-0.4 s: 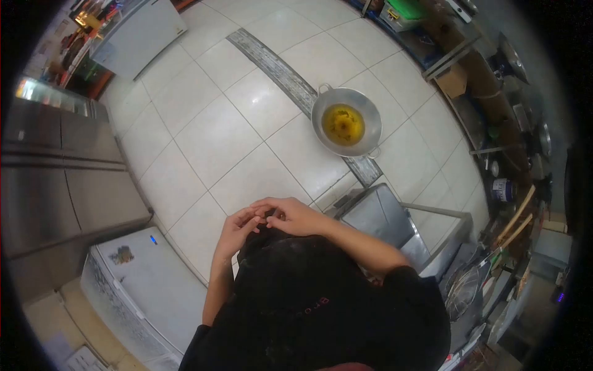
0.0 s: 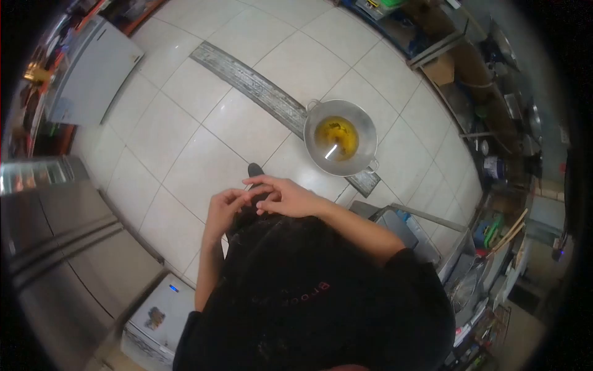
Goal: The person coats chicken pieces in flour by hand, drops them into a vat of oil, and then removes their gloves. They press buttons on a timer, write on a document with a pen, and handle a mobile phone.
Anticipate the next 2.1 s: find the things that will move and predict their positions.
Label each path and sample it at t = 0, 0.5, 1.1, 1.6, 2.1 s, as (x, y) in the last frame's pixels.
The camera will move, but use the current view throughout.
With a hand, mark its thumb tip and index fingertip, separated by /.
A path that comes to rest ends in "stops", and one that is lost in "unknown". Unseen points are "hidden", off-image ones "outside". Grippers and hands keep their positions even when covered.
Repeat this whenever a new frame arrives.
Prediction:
left hand: (247, 192)/(249, 194) (274, 26)/(274, 32) outside outside (467, 39)/(465, 41)
right hand: (264, 205)/(248, 182) (288, 39)/(288, 36) outside (374, 68)/(371, 72) (445, 76)/(444, 79)

